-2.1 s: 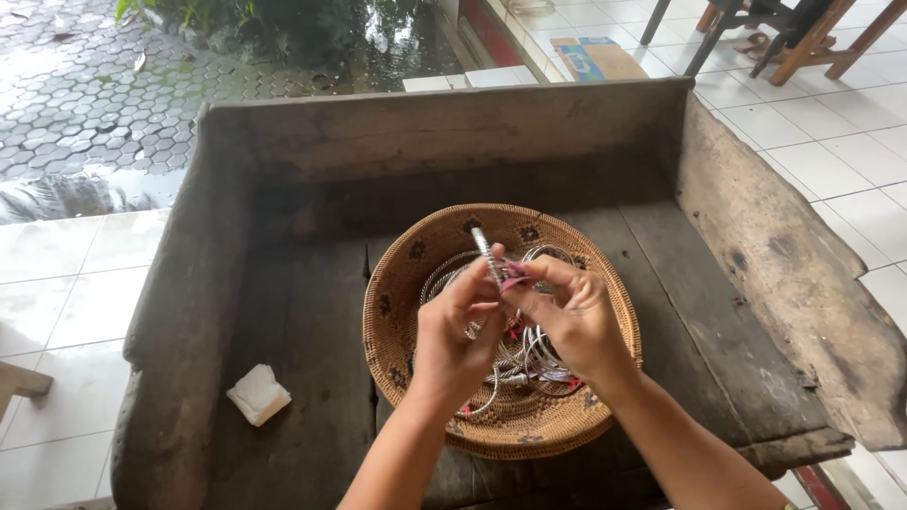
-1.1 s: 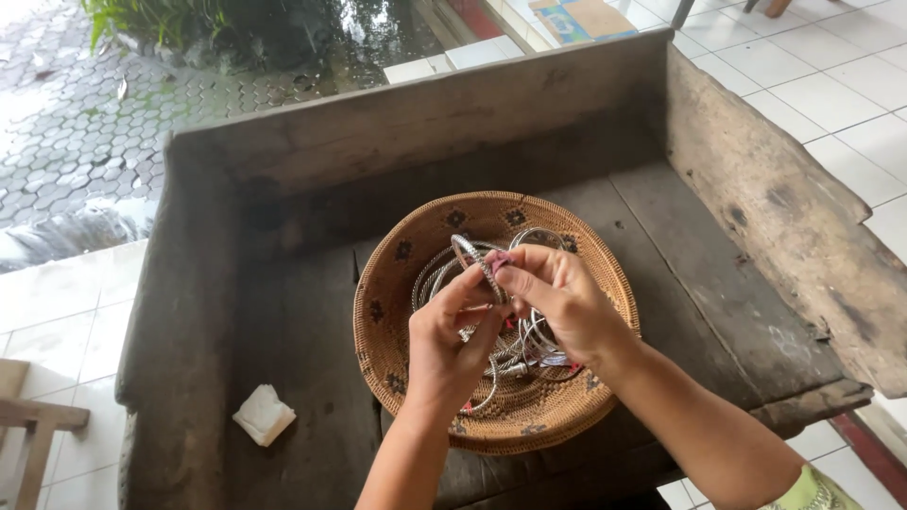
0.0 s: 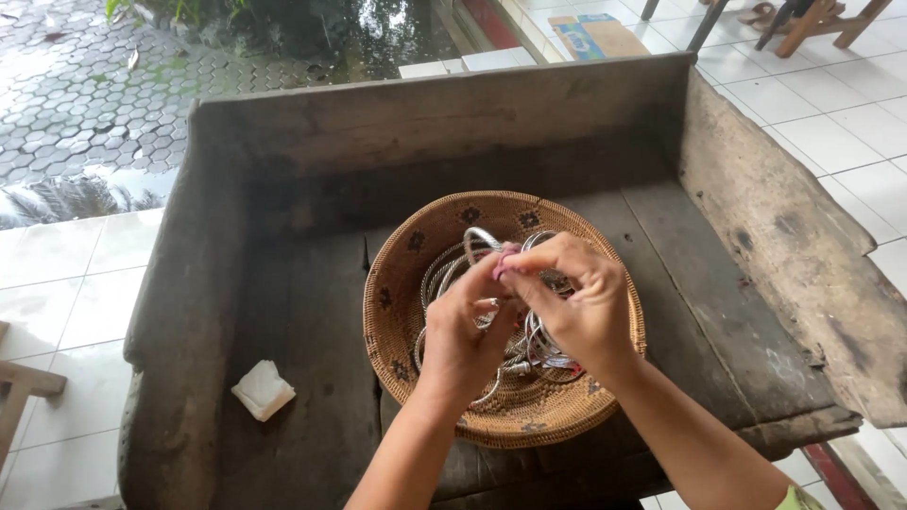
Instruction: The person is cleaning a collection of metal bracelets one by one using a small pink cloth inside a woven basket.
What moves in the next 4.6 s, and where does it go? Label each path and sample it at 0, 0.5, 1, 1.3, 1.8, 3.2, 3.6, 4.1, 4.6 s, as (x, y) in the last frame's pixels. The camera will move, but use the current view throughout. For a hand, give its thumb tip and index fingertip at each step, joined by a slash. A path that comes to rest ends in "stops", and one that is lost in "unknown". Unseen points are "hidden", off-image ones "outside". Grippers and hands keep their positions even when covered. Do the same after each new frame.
small pink cloth: (505, 264) (524, 257) (548, 237) (510, 231) (506, 235) (512, 241) (530, 233) (506, 269) (511, 271)
twisted silver bracelet: (486, 255) (492, 254) (525, 267) (519, 273) (515, 269) (516, 266) (501, 269) (485, 266) (483, 266)
left hand: (519, 301)/(512, 242) (526, 300)/(513, 244) (483, 277)/(515, 270) (507, 289)/(529, 305) (507, 287)/(525, 296) (508, 288)/(528, 297) (463, 272)/(491, 282) (506, 280)/(501, 266) (504, 287)/(495, 277)
right hand: (502, 273)/(502, 270) (523, 277)/(527, 259) (560, 245)/(554, 227) (532, 253)/(507, 242) (524, 267)/(505, 244) (548, 250)/(511, 234) (546, 238)/(523, 217) (524, 269)/(511, 258) (535, 255)/(525, 255)

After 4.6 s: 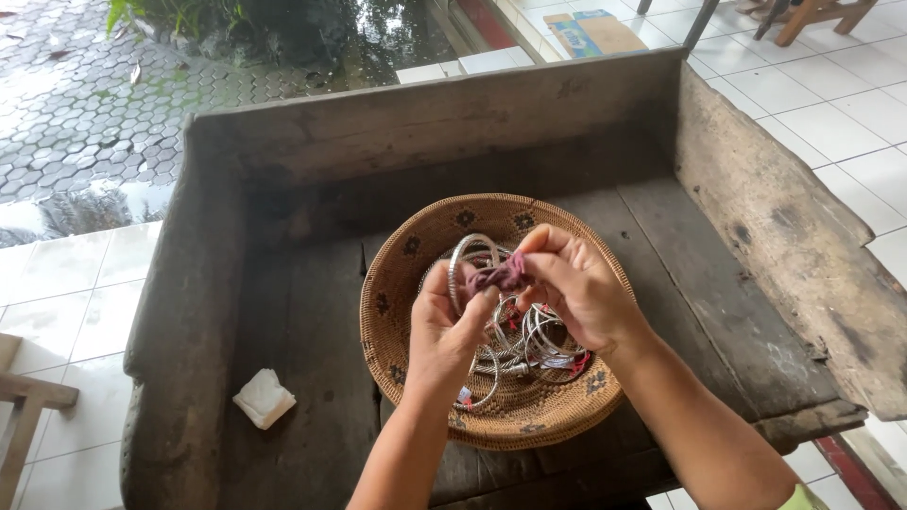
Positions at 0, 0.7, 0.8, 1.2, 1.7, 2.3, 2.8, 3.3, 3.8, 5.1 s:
small pink cloth: (502, 276) (486, 283) (494, 285) (532, 238) (488, 264) (525, 254) (524, 254) (522, 255) (501, 270) (501, 266)
twisted silver bracelet: (473, 272) (464, 270) (470, 272) (482, 282) (478, 284) (512, 279) (495, 299) (509, 269) (508, 291) (509, 284)
left hand: (495, 293)/(486, 283) (492, 280)/(493, 274) (492, 283)/(492, 273) (477, 273)/(497, 266) (460, 272)/(481, 304) (475, 279)/(517, 303) (483, 285)/(493, 327) (487, 291)/(522, 304) (497, 299)/(519, 332) (503, 300)/(526, 315)
right hand: (525, 259)/(515, 260) (490, 281)/(472, 268) (503, 284)/(494, 288) (564, 223)/(558, 225) (506, 280)/(504, 282) (531, 246)/(519, 229) (506, 286)/(469, 271) (529, 242)/(518, 242) (512, 269)/(483, 250) (515, 265)/(496, 254)

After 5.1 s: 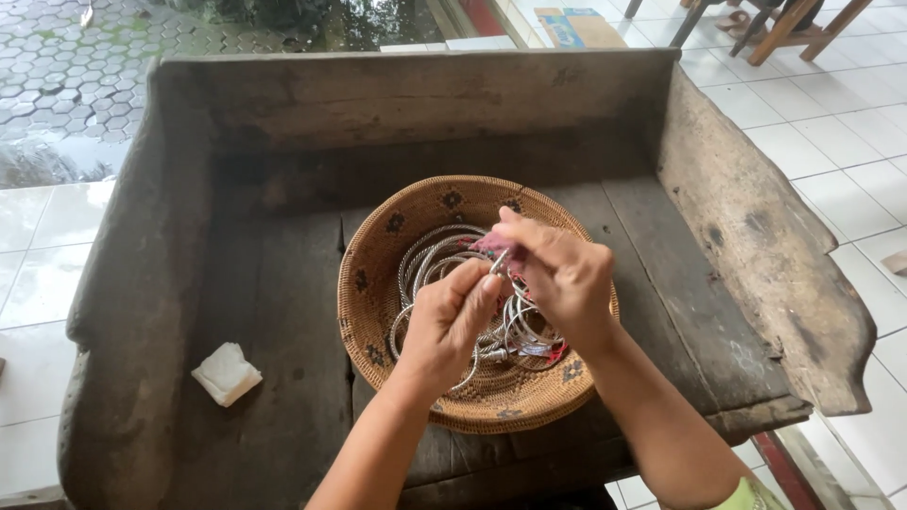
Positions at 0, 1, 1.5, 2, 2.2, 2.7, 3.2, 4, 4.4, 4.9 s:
small pink cloth: (496, 246) (503, 276) (505, 243) (502, 246) (493, 248) (516, 226) (496, 244) (485, 246) (483, 245) (520, 223)
twisted silver bracelet: (503, 265) (507, 290) (499, 258) (505, 267) (508, 270) (516, 248) (502, 264) (503, 272) (472, 239) (461, 232)
left hand: (497, 280)/(518, 297) (480, 276)/(507, 292) (481, 273)/(507, 295) (494, 276)/(513, 303) (498, 283)/(515, 293) (502, 285)/(508, 275) (493, 273)/(504, 293) (495, 272)/(511, 298) (437, 254)/(469, 283) (421, 253)/(463, 273)
right hand: (509, 246)/(492, 233) (509, 274)/(481, 263) (512, 241)/(501, 229) (495, 270)/(475, 247) (510, 255)/(489, 243) (529, 221)/(514, 203) (514, 245)/(497, 222) (502, 253)/(478, 235) (506, 240)/(479, 249) (535, 214)/(523, 217)

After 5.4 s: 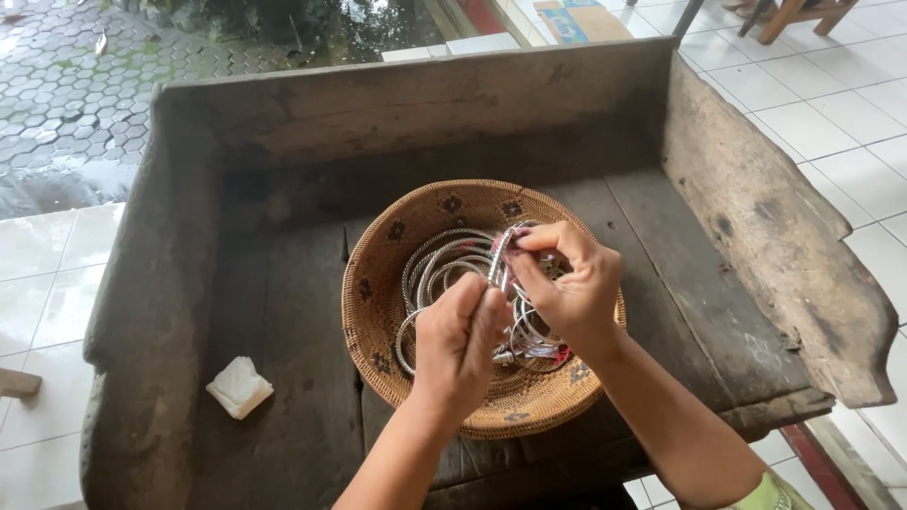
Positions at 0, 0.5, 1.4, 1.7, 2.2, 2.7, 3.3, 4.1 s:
small pink cloth: (516, 241) (513, 237) (508, 245) (510, 248) (490, 253) (511, 246) (511, 246) (493, 264)
twisted silver bracelet: (503, 259) (509, 264) (475, 253) (473, 247) (524, 274) (532, 287) (529, 287) (538, 284)
left hand: (494, 298)/(499, 323) (498, 308)/(495, 331) (448, 296)/(475, 307) (447, 292)/(477, 308) (519, 325)/(517, 335) (540, 344)/(527, 350) (552, 343)/(530, 355) (534, 333)/(514, 328)
right hand: (515, 251)/(521, 246) (515, 247)/(534, 244) (506, 236)/(515, 233) (517, 244)/(528, 230) (506, 264)/(497, 248) (518, 250)/(514, 233) (519, 251)/(518, 236) (493, 260)/(480, 260)

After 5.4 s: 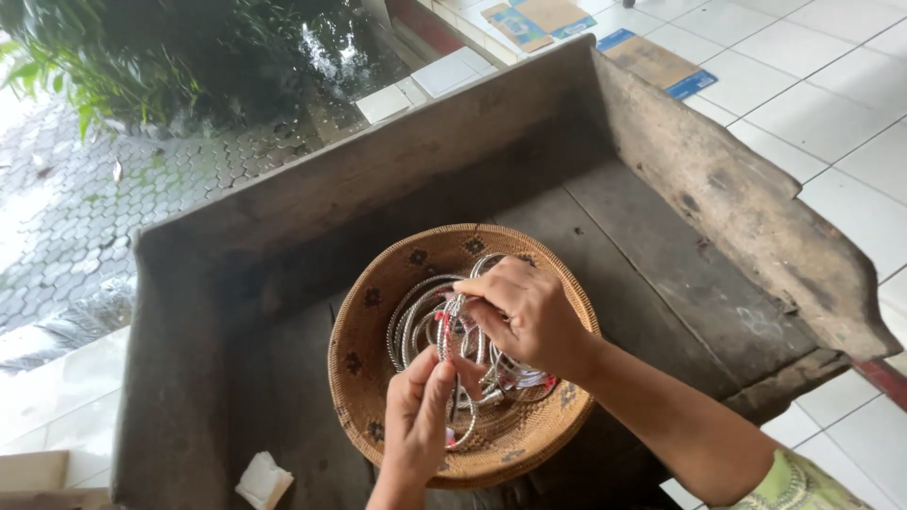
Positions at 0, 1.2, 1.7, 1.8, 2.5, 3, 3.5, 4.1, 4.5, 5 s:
small pink cloth: hidden (454, 290) (445, 302) (449, 306) (447, 299) (446, 300) (447, 316) (447, 315) (453, 304) (451, 298)
twisted silver bracelet: (449, 329) (455, 314) (451, 316) (460, 318) (447, 316) (448, 324) (469, 328) (450, 326) stops
left hand: (447, 368)/(477, 385) (447, 352)/(463, 375) (443, 354)/(465, 350) (456, 362)/(474, 357) (449, 357)/(466, 350) (445, 355)/(464, 357) (458, 382)/(474, 376) (442, 347)/(465, 355) (449, 357)/(468, 367) (456, 360)/(466, 380)
right hand: (465, 304)/(456, 290) (460, 286)/(456, 273) (449, 300)/(441, 292) (453, 302)/(448, 296) (450, 297)/(442, 291) (459, 297)/(462, 292) (452, 317)/(468, 308) (453, 310)/(457, 323) (461, 298)/(480, 303) (466, 293)/(477, 300)

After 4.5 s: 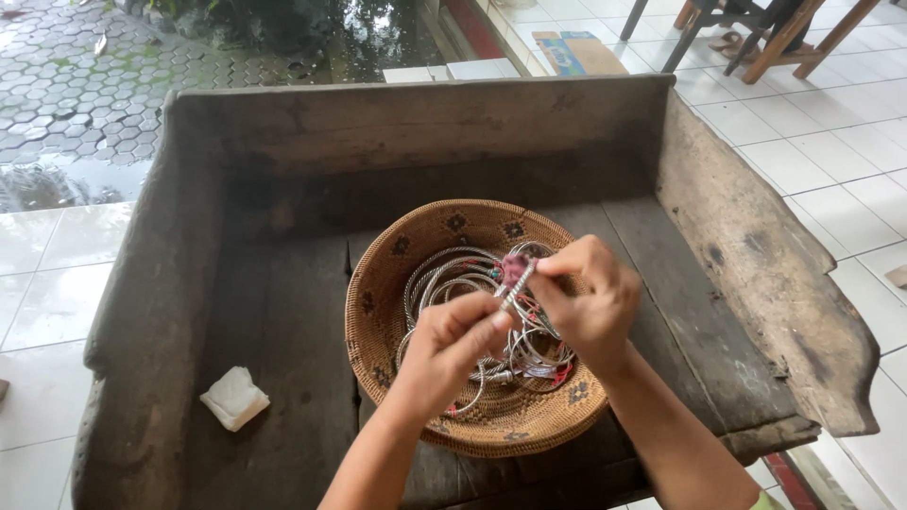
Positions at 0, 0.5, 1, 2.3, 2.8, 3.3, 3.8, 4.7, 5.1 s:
small pink cloth: (516, 269) (513, 264) (518, 273) (540, 263) (505, 278) (519, 256) (509, 272) hidden hidden
twisted silver bracelet: (517, 285) (517, 287) (524, 292) (492, 265) (528, 289) (539, 271) (531, 283) (500, 279) (500, 279)
left hand: (508, 317)/(518, 334) (520, 320)/(518, 345) (517, 329)/(525, 347) (463, 289)/(492, 304) (525, 330)/(515, 346) (518, 321)/(528, 285) (535, 334)/(520, 340) (495, 307)/(496, 351) (493, 311)/(486, 356)
right hand: (526, 266)/(545, 277) (528, 264)/(540, 273) (527, 274)/(548, 270) (547, 252)/(552, 265) (509, 268)/(532, 284) (523, 253)/(539, 259) (512, 264)/(540, 263) (510, 267)/(526, 273) (510, 269)/(529, 275)

